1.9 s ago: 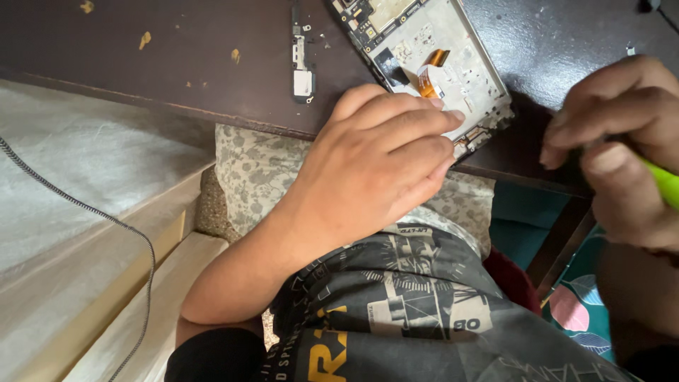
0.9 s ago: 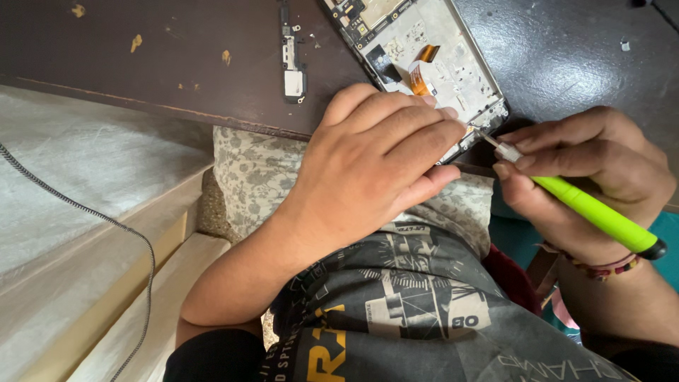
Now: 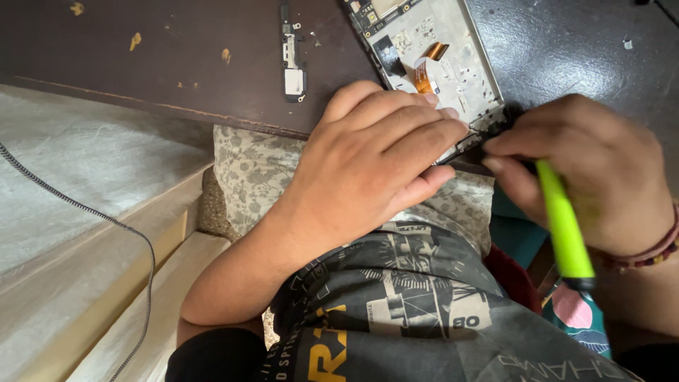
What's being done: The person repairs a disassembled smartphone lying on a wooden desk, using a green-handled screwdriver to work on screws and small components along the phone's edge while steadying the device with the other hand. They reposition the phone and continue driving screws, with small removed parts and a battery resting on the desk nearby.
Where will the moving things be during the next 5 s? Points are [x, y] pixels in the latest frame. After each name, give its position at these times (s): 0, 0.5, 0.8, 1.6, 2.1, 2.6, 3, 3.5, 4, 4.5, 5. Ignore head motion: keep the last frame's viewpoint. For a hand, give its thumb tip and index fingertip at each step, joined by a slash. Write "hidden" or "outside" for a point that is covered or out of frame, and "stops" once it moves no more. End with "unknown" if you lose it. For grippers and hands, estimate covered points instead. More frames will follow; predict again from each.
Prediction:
green-handled screwdriver: [556, 204] [541, 194] [540, 184] [537, 182] [541, 183] [537, 176] [535, 175] [529, 173] [564, 179] [579, 194] [611, 207]
disassembled smartphone: [422, 47] [425, 45] [424, 45] [425, 43] [424, 43] [427, 42] [426, 42] [423, 43] [426, 43] [428, 42] [447, 42]
left hand: [446, 182]/[451, 134] [443, 178]/[454, 128] [443, 180]/[453, 126] [444, 177]/[457, 113] [445, 178]/[451, 118] [443, 177]/[452, 118] [444, 178]/[453, 118] [443, 177]/[452, 120] [444, 180]/[452, 122] [440, 178]/[446, 126] [436, 169]/[449, 123]
right hand: [493, 163]/[501, 144] [480, 157]/[477, 130] [477, 154]/[474, 129] [481, 152]/[482, 130] [481, 156]/[475, 129] [481, 154]/[480, 128] [482, 154]/[480, 126] [482, 150]/[482, 126] [492, 166]/[490, 130] [507, 167]/[514, 145] [548, 172]/[569, 160]

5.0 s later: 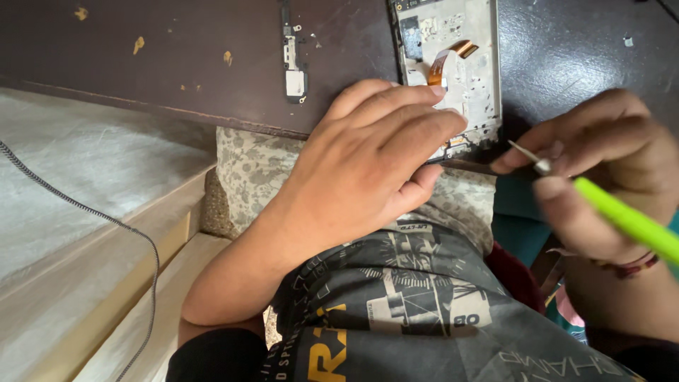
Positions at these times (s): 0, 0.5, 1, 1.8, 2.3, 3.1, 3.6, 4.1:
green-handled screwdriver: [610, 207] [563, 206] [553, 210] [616, 211] outside [564, 205] [555, 209] [544, 212]
disassembled smartphone: [446, 45] [446, 43] [444, 42] [451, 41] [460, 42] [455, 39] [454, 33] [453, 33]
left hand: [436, 169]/[448, 125] [440, 168]/[455, 130] [444, 172]/[444, 147] [443, 163]/[469, 116] [452, 174]/[475, 127] [457, 166]/[455, 136] stops
right hand: [547, 173]/[568, 160] [491, 182]/[525, 174] [486, 181]/[519, 173] [545, 180]/[579, 173] outside [497, 170]/[535, 171] [489, 164]/[531, 168] [483, 167]/[525, 172]

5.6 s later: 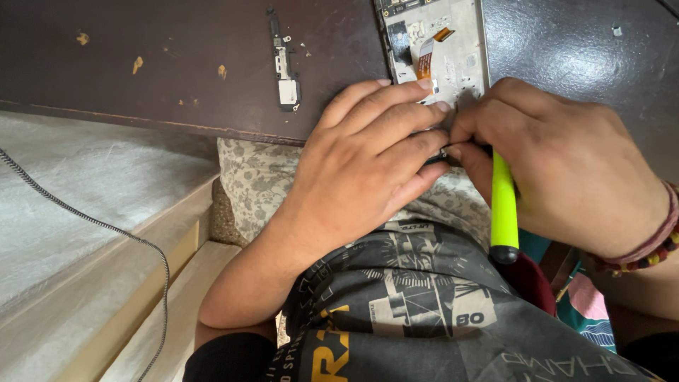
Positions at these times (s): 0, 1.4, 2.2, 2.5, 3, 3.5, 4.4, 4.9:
green-handled screwdriver: [503, 186] [504, 182] [498, 182] [519, 175] [521, 185] [499, 191] [521, 168] [574, 200]
right hand: [459, 157]/[470, 138] [470, 162]/[470, 137] [472, 158]/[474, 139] [476, 158]/[484, 127] [472, 165]/[478, 137] [464, 168]/[464, 140] [466, 160]/[467, 128] [513, 169]/[516, 166]

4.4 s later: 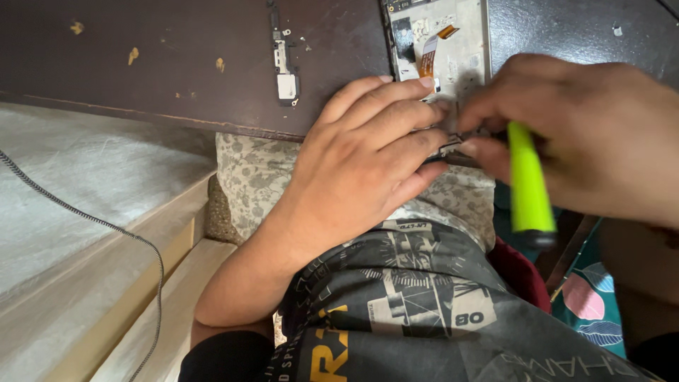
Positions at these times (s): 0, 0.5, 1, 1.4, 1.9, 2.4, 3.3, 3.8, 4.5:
green-handled screwdriver: [525, 164] [580, 197] [560, 193] [552, 196] [564, 189] [532, 213] [502, 222] [557, 214] [507, 188]
right hand: [470, 156]/[471, 124] [518, 165]/[521, 162] [488, 167]/[526, 165] [488, 168]/[522, 167] [490, 167]/[525, 160] [471, 184]/[494, 180] [458, 189]/[474, 194] [481, 171]/[493, 175] [467, 156]/[462, 140]

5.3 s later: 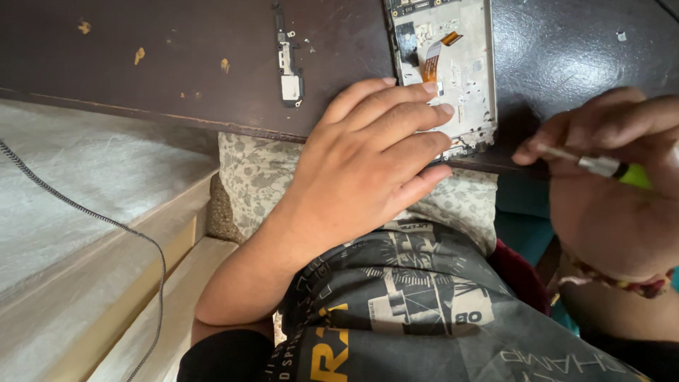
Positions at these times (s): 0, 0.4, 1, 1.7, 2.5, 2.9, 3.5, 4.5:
green-handled screwdriver: [634, 176] [617, 216] [655, 225] [479, 214] [528, 259] [561, 246] [532, 213] [512, 194]
disassembled smartphone: [440, 42] [423, 54] [413, 70] [402, 78] [404, 90] [412, 92] stops
left hand: [445, 174]/[438, 145] [461, 178]/[451, 140] [469, 178]/[459, 153] [458, 186]/[445, 165] [462, 193]/[445, 171] [461, 195]/[453, 173] [467, 191]/[457, 169] [464, 190]/[451, 173]
right hand: [671, 156]/[599, 165] [629, 191]/[581, 197] [580, 174]/[547, 181] [473, 220]/[467, 189] [491, 258]/[463, 242] [515, 204]/[504, 186] [493, 186]/[492, 157] [497, 191]/[487, 150]

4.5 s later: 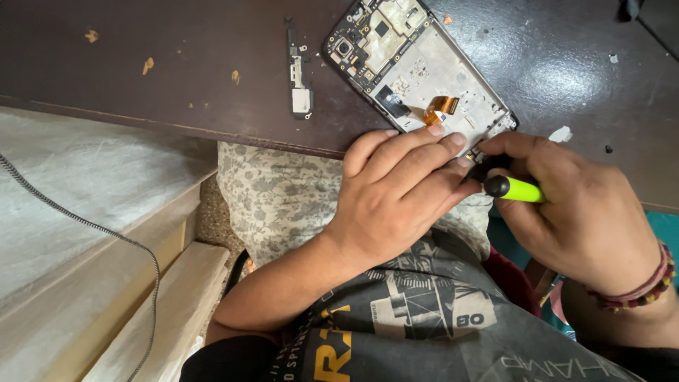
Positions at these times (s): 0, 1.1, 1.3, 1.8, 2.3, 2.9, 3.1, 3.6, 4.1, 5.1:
green-handled screwdriver: [522, 191] [543, 171] [605, 173] [602, 226] [556, 218] [537, 225] [532, 225] [540, 227] [549, 220] [535, 230]
left hand: [475, 187]/[462, 169] [471, 188]/[458, 170] [475, 186]/[464, 165] [474, 186]/[465, 158] [473, 187]/[463, 160] [472, 186]/[463, 160] [472, 185]/[463, 160] [465, 186]/[464, 158] [461, 176]/[461, 162] [461, 174]/[458, 165]
right hand: [507, 189]/[497, 146] [515, 176]/[513, 141] [548, 168]/[534, 160] [531, 203]/[555, 194] [498, 189]/[524, 184] [491, 192]/[512, 202] [489, 187]/[511, 202] [494, 201]/[510, 203] [496, 201]/[512, 199] [483, 200]/[502, 206]

